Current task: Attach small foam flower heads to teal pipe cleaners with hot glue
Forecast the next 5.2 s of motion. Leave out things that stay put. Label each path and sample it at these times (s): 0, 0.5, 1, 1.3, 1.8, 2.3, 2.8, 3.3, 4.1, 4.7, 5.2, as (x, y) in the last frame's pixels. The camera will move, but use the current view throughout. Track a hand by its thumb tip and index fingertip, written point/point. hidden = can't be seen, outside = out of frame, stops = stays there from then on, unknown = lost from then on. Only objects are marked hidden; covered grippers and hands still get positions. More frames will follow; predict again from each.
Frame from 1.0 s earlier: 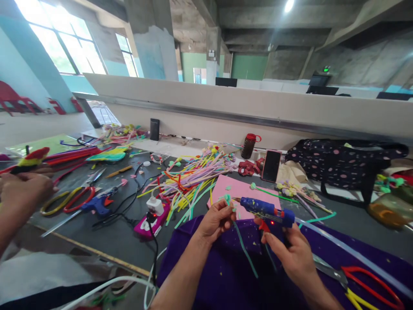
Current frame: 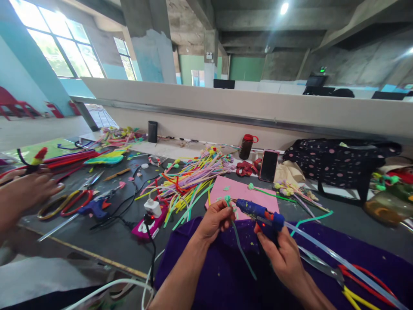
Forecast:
blue hot glue gun: (262, 214) (262, 215) (261, 216) (261, 214) (261, 216) (281, 193) (268, 199) stops
teal pipe cleaner with flower head: (238, 240) (237, 241) (237, 241) (236, 241) (236, 242) (237, 238) (236, 238) (237, 243) (231, 247) (206, 252) (207, 256)
left hand: (232, 208)/(231, 210) (232, 208)/(232, 210) (232, 207)/(231, 210) (233, 208)/(232, 212) (232, 208)/(232, 211) (230, 203)/(227, 207) (231, 205)/(228, 210) (235, 208)/(235, 216) (237, 214)/(240, 221) (240, 219)/(241, 226) (241, 221)/(242, 228)
right hand: (262, 240)/(259, 229) (263, 239)/(260, 225) (263, 239)/(260, 226) (262, 236)/(260, 226) (262, 237)/(260, 227) (284, 207)/(282, 207) (271, 204)/(269, 204) (246, 215)/(241, 210) (249, 201)/(248, 204) (247, 208)/(248, 211) (247, 211)/(246, 214)

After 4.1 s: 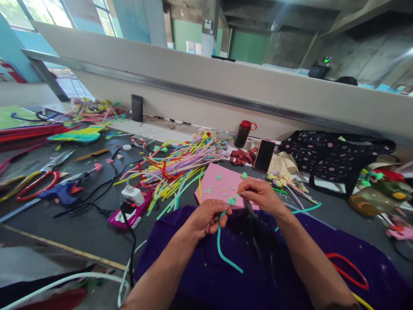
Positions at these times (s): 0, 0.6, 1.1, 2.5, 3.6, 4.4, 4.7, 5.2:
teal pipe cleaner with flower head: (219, 242) (191, 248) (192, 252) (193, 248) (197, 245) (205, 245) (206, 245) (206, 241)
left hand: (228, 207)/(231, 214) (231, 212)/(231, 220) (232, 215)/(232, 221) (229, 207)/(231, 215) (228, 205)/(230, 215) (228, 203)/(230, 214) stops
right hand: (242, 194)/(240, 196) (239, 201)/(240, 204) (239, 205)/(238, 207) (247, 195)/(239, 193) (235, 209)/(228, 202) (235, 210)/(228, 194) (235, 209)/(229, 200) (235, 208)/(229, 190)

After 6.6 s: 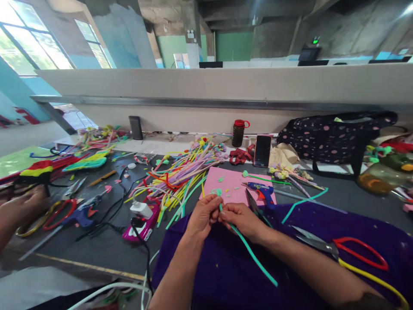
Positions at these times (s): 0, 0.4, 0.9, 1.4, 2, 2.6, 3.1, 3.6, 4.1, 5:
teal pipe cleaner with flower head: (247, 245) (216, 233) (209, 239) (207, 232) (212, 231) (223, 236) (223, 239) (224, 241) (224, 241) (226, 238)
small teal foam flower piece: hidden hidden hidden hidden (230, 188) (225, 199) (225, 201) (228, 203) (229, 203) hidden
left hand: (221, 198)/(221, 205) (210, 193)/(209, 198) (201, 192)/(202, 194) (203, 192)/(204, 193) (212, 194)/(216, 194) (226, 200)/(225, 204) (225, 200)/(225, 208) (228, 203)/(229, 210) (228, 203)/(227, 209) (225, 199)/(223, 205)
right hand: (220, 216)/(223, 224) (218, 246)/(219, 259) (237, 266)/(238, 276) (216, 198)/(213, 197) (230, 186)/(228, 187) (230, 201)/(229, 201) (229, 203)/(230, 206) (231, 203)/(231, 207) (232, 203)/(233, 207) (265, 199)/(273, 206)

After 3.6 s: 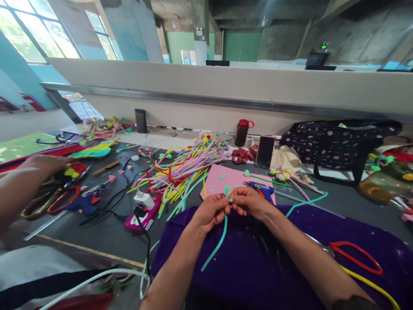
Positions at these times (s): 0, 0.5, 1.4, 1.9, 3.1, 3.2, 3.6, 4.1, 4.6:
blue hot glue gun: (264, 190) (264, 190) (263, 189) (278, 179) (267, 201) (266, 201) (261, 204) stops
teal pipe cleaner with flower head: (223, 235) (224, 235) (225, 232) (227, 233) (224, 231) (225, 232) (234, 233) stops
left hand: (229, 199)/(229, 206) (230, 199)/(227, 205) (227, 195)/(224, 201) (223, 195)/(222, 201) (227, 197)/(224, 201) (228, 197)/(226, 203) (229, 198)/(228, 204) stops
right hand: (233, 199)/(232, 203) (233, 199)/(234, 203) (265, 199)/(272, 206) (277, 196)/(276, 193) (266, 220)/(259, 222) (266, 220)/(259, 223) (261, 224)/(255, 222) stops

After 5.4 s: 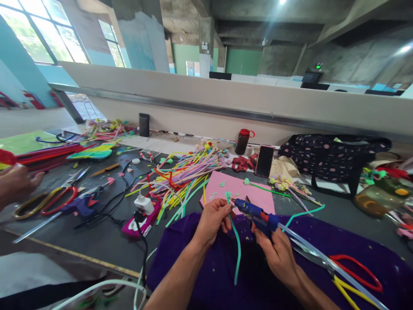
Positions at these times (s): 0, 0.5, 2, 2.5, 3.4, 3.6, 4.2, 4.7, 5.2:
blue hot glue gun: (257, 214) (258, 214) (266, 192) (259, 189) stops
teal pipe cleaner with flower head: (238, 241) (238, 241) (220, 242) (220, 248) (219, 252) (215, 254) stops
left hand: (232, 205)/(231, 210) (233, 206)/(232, 211) (224, 203)/(223, 214) (227, 207)/(223, 212) (234, 210)/(234, 218) (236, 214)/(236, 220) (239, 220)/(239, 226) (239, 220)/(239, 226) (239, 216)/(238, 223)
right hand: (260, 235)/(254, 229) (260, 235)/(254, 228) (268, 200)/(265, 202) (262, 195)/(262, 200) (246, 205)/(244, 207) (250, 198)/(248, 201) (246, 209)/(246, 212) stops

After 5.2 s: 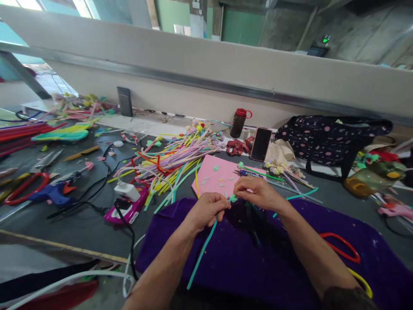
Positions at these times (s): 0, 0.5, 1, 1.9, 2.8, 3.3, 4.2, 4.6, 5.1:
teal pipe cleaner with flower head: (205, 244) (205, 238) (205, 241) (212, 235) (215, 231) (215, 231) (216, 235) stops
left hand: (230, 202)/(229, 209) (225, 196)/(225, 204) (226, 199)/(227, 208) (225, 199)/(219, 202) (222, 193)/(222, 192) (222, 193)/(221, 194) (227, 197)/(228, 198) stops
right hand: (238, 195)/(237, 198) (242, 181)/(237, 184) (232, 207)/(226, 187) (234, 187)/(232, 190) (218, 202)/(219, 206) (218, 203)/(218, 207) (236, 191)/(232, 189) (232, 192)/(231, 194) (230, 193)/(230, 196)

